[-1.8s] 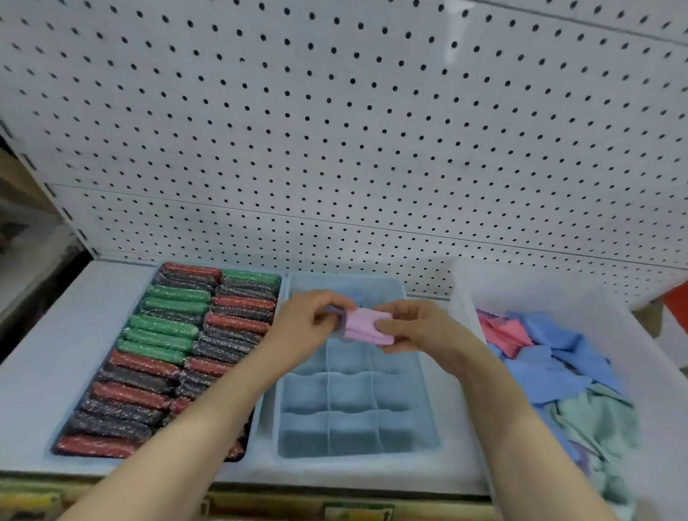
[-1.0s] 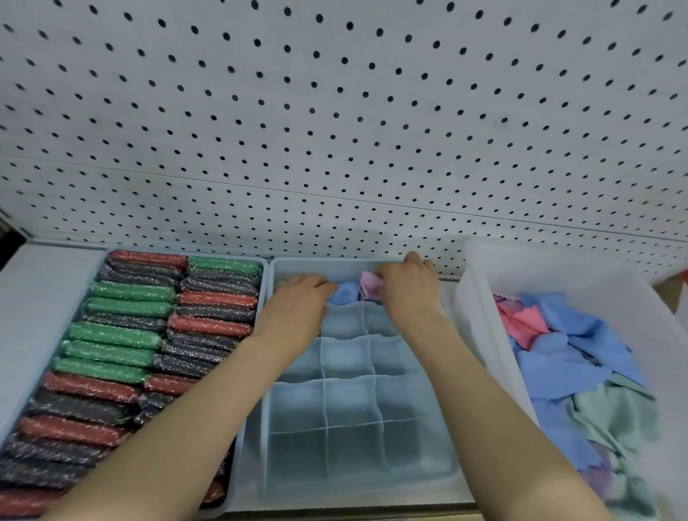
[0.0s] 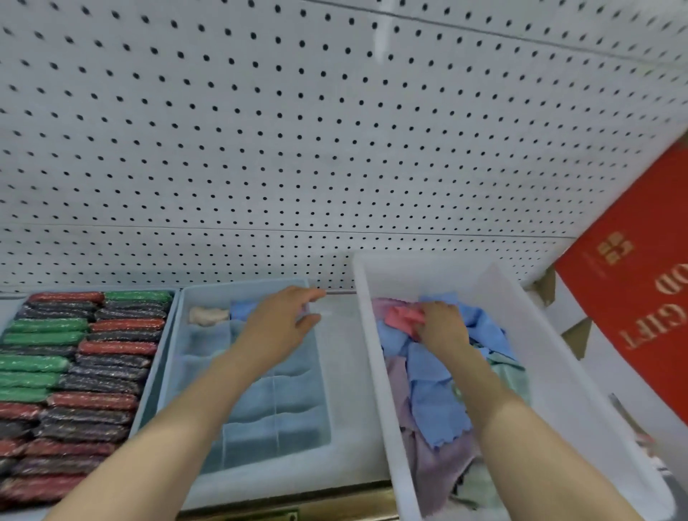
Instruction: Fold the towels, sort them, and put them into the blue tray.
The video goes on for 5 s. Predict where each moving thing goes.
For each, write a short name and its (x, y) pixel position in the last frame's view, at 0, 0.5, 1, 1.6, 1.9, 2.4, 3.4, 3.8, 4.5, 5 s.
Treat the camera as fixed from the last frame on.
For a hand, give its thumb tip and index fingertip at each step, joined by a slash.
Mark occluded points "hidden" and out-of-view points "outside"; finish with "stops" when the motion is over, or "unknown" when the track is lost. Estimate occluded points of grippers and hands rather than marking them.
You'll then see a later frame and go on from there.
bright pink cloth: (404, 318) (392, 254) (258, 281) (230, 272) (216, 269) (248, 285) (207, 253) (215, 263) (223, 311) (199, 337)
left hand: (316, 315)/(323, 293) (398, 260)/(335, 187) (253, 206)/(256, 211) (207, 182)/(226, 182) (202, 188)/(218, 170) (215, 224)/(231, 242) (214, 253)/(198, 234) (178, 216)/(215, 243) (227, 279)/(237, 273) (203, 299)/(213, 278)
right hand: (426, 319)/(425, 314) (396, 207)/(393, 216) (308, 224)/(320, 217) (224, 176)/(233, 201) (258, 169)/(238, 182) (243, 247)/(248, 251) (263, 250)/(236, 233) (249, 237)/(247, 234) (283, 273)/(231, 278) (235, 308)/(231, 305)

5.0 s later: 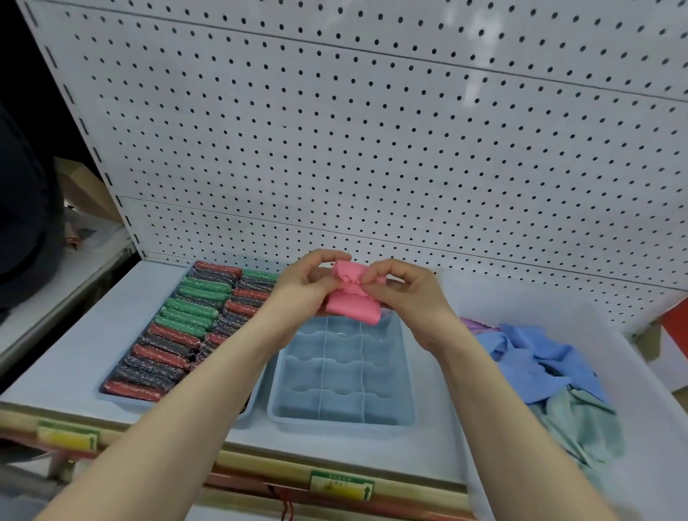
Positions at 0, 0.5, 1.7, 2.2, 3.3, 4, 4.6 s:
bright pink cloth: (354, 292) (343, 300) (297, 311) (296, 316) (329, 328) stops
blue cloth: (529, 371) (529, 371) (529, 371) (529, 371) (562, 342) (521, 288) (445, 295)
left hand: (340, 275)/(351, 260) (339, 290)/(346, 276) (285, 340)/(285, 316) (284, 339)/(287, 313) (536, 302)/(517, 294) (481, 268)/(476, 257) (404, 223)/(396, 233)
right hand: (363, 286)/(364, 281) (360, 300)/(367, 283) (315, 326)/(311, 314) (310, 322)/(305, 314) (566, 281)/(560, 281) (550, 217)/(547, 228) (513, 223)/(512, 234)

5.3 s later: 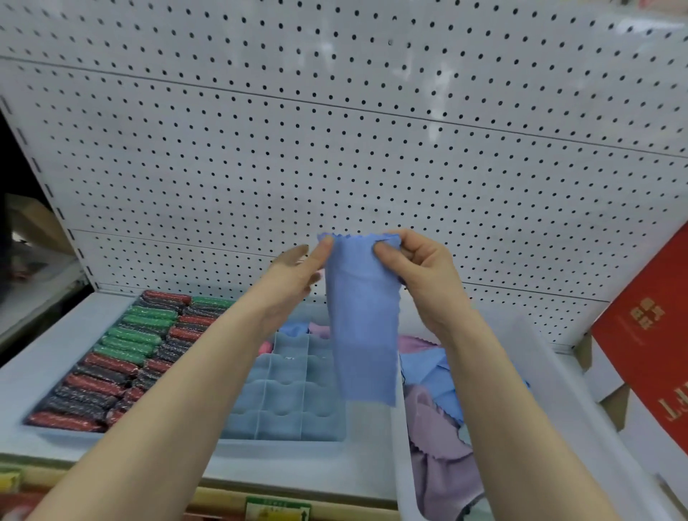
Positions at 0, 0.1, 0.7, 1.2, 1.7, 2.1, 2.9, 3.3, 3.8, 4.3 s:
blue cloth: (364, 314) (368, 317) (345, 312) (328, 308) (326, 299) (342, 318) (332, 296) (316, 291) (319, 297) (288, 346)
left hand: (336, 238)/(327, 251) (344, 255)/(345, 257) (316, 262)/(324, 272) (327, 262)/(335, 253) (306, 241)/(315, 245) (323, 304)/(329, 293) (327, 293)/(334, 304) (316, 289)/(322, 289) (307, 311)/(325, 286) (269, 338)/(284, 331)
right hand: (378, 249)/(370, 248) (382, 242)/(375, 242) (372, 261)/(375, 264) (355, 252)/(336, 255) (338, 293)/(333, 292) (347, 304)/(340, 287) (351, 288)/(348, 279) (328, 308)/(328, 280) (335, 304)/(339, 282) (307, 352)/(301, 340)

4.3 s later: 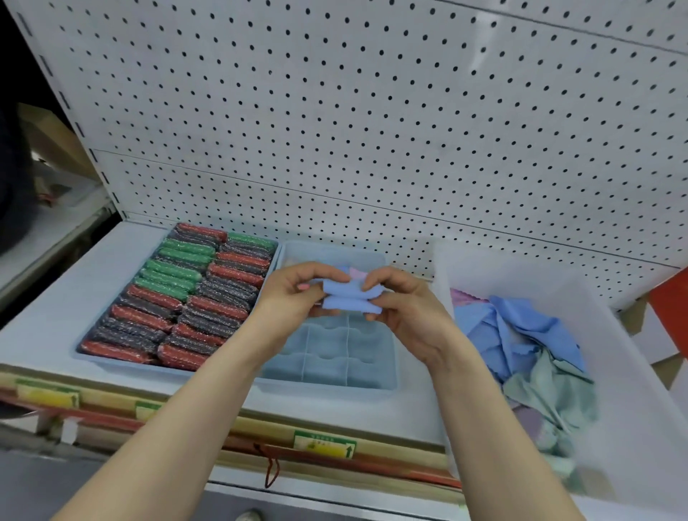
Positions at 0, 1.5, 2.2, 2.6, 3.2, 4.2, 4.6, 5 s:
blue cloth: (350, 295) (326, 291) (332, 293) stops
blue cloth: (484, 335) (484, 335) (484, 329) (562, 278) (558, 282) (483, 262) (472, 242) (430, 286)
left hand: (324, 284)/(344, 279) (307, 284)/(311, 283) (458, 277)/(463, 252) (551, 270)/(553, 245) (510, 215)/(516, 225) (450, 255)/(442, 238) (368, 194)/(369, 190) (412, 197)/(428, 195)
right hand: (365, 302)/(364, 290) (334, 292)/(332, 287) (515, 337)/(517, 349) (578, 238)/(573, 240) (582, 214)/(585, 214) (482, 198)/(485, 207) (562, 165)/(542, 182) (454, 273)/(431, 267)

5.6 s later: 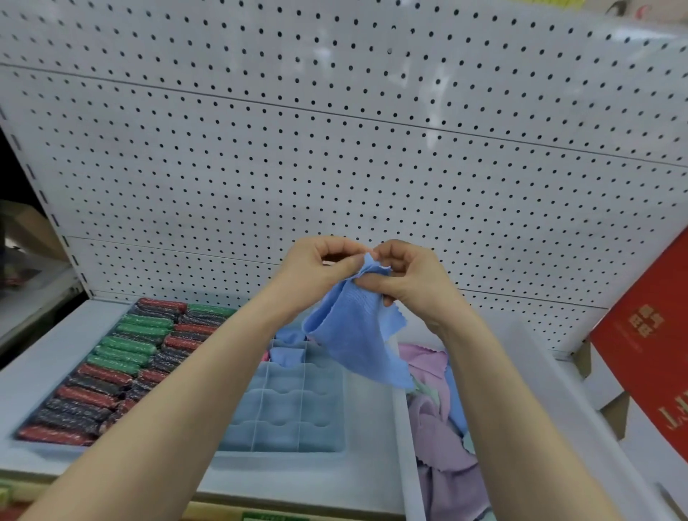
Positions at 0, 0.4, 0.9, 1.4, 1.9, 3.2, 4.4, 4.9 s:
blue cloth: (357, 325) (364, 303) (336, 338) (313, 339) (297, 326) (295, 353) (288, 364) (280, 390)
left hand: (362, 253)/(373, 252) (344, 250)/(345, 246) (309, 278)/(320, 291) (317, 295)/(330, 290) (282, 272)/(294, 268) (289, 346)/(288, 337) (267, 360)/(276, 340) (264, 384)/(270, 367)
right hand: (356, 281)/(367, 266) (382, 253)/(399, 263) (361, 293)/(362, 300) (327, 273)/(327, 303) (303, 342)/(297, 333) (313, 353)/(310, 328) (295, 363)/(292, 346) (280, 387)/(276, 383)

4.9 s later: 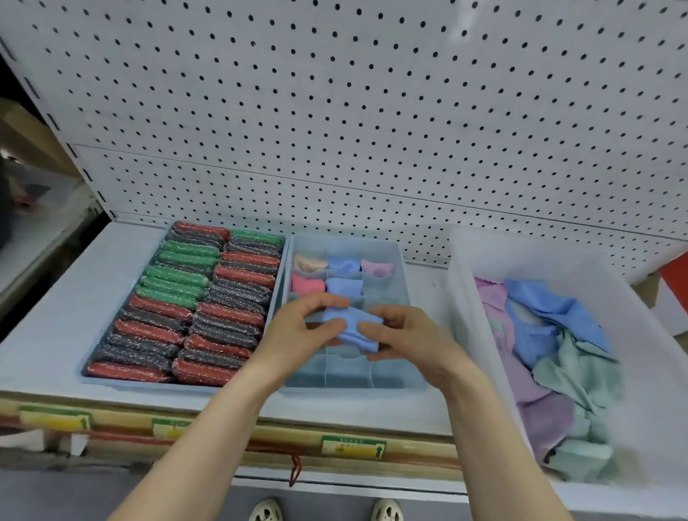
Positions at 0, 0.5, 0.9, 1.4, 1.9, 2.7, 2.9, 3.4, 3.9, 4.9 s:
blue cloth: (354, 327) (372, 287) (370, 290) (366, 290) (371, 290) (379, 292) stops
blue cloth: (562, 309) (562, 309) (562, 309) (562, 309) (524, 300) (532, 278) (512, 282) (501, 266) (507, 256) (499, 264)
left hand: (342, 322)/(348, 305) (344, 290)/(355, 275) (342, 290)/(353, 272) (339, 290)/(354, 276) (434, 270)/(443, 252) (522, 249)/(519, 235) (526, 228)/(529, 229) (513, 227)/(509, 213) (463, 249)/(429, 249) (531, 211)/(561, 121)
right hand: (361, 326)/(353, 321) (391, 286)/(382, 274) (387, 296)/(375, 291) (390, 289)/(372, 275) (553, 296)/(556, 267) (603, 211)/(608, 206) (534, 257)/(535, 255) (550, 198)/(555, 205) (606, 151)/(597, 161) (528, 194)/(550, 196)

